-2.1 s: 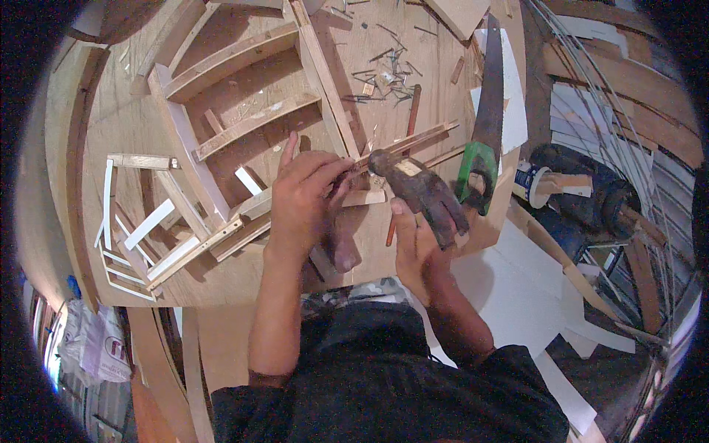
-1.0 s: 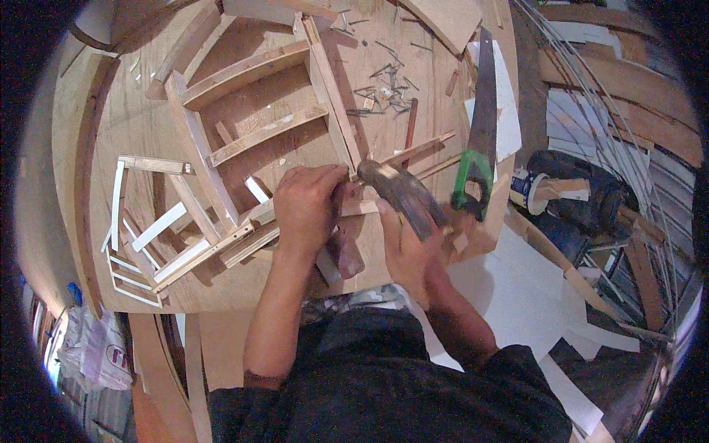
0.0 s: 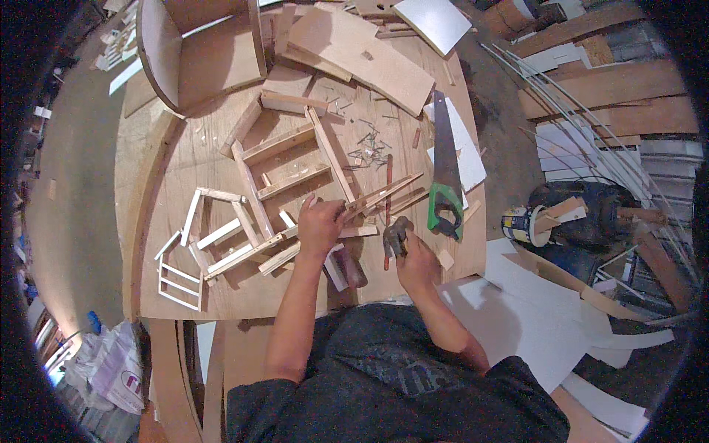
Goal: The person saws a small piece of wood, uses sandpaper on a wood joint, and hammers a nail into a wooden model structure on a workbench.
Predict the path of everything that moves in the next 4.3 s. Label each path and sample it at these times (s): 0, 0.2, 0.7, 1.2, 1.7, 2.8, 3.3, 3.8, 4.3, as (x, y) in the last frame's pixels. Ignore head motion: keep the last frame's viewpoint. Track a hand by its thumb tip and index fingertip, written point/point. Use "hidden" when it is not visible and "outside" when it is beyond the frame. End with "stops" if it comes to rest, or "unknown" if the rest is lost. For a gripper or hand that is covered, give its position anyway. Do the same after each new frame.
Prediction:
small metal nail: hidden hidden hidden hidden (379, 151) (371, 194) (353, 208) stops
left hand: (344, 215)/(341, 205) (343, 211)/(340, 204) (336, 211)/(336, 206) (358, 193)/(359, 180) (363, 160)/(364, 155) (341, 219)/(341, 206) (345, 217)/(342, 207) stops
right hand: (400, 253)/(407, 228) (399, 245)/(407, 225) (399, 242)/(403, 223) (397, 159)/(397, 149) (384, 155)/(384, 149) (374, 194)/(371, 187) (362, 207)/(358, 200) (365, 214)/(365, 210) (363, 217)/(364, 211)

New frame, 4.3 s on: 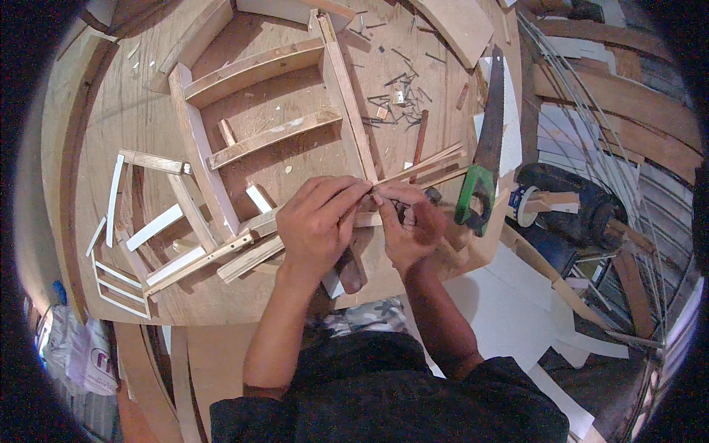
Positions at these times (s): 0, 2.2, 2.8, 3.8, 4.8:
claw hammer with wooden handle: (443, 244) (427, 219) (412, 223) (412, 218) (421, 215)
right hand: (379, 199)/(384, 192) (407, 247)/(415, 221) (401, 246)/(401, 235) (390, 246)/(395, 223) (408, 237)/(405, 226)

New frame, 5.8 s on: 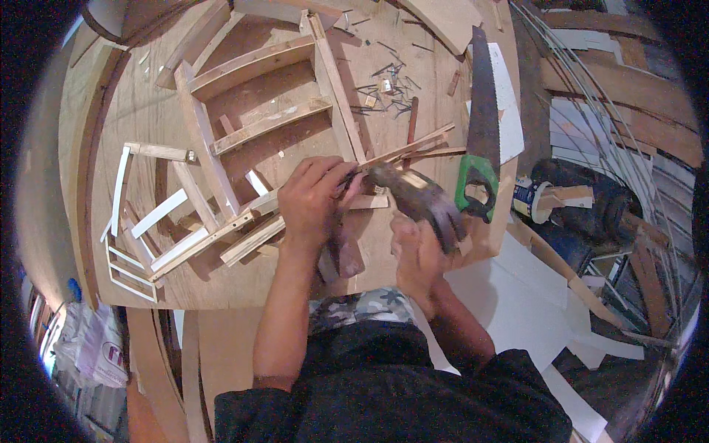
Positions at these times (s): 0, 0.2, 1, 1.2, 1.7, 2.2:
claw hammer with wooden handle: (419, 202) (428, 205) (394, 198) (412, 201) (419, 220) (406, 203)
wooden house-shaped model frame: (260, 142) (260, 143) (258, 144) (260, 142) (261, 137) (244, 141)
left hand: (353, 177)/(350, 164) (353, 181)/(348, 164) (348, 182)/(346, 164) (346, 185)/(346, 164) (339, 177)/(338, 172) (314, 193)/(317, 188)
right hand: (391, 231)/(386, 220) (405, 226)/(397, 216) (381, 211)/(386, 194) (383, 223)/(386, 207) (416, 237)/(427, 216) (402, 214)/(413, 196)

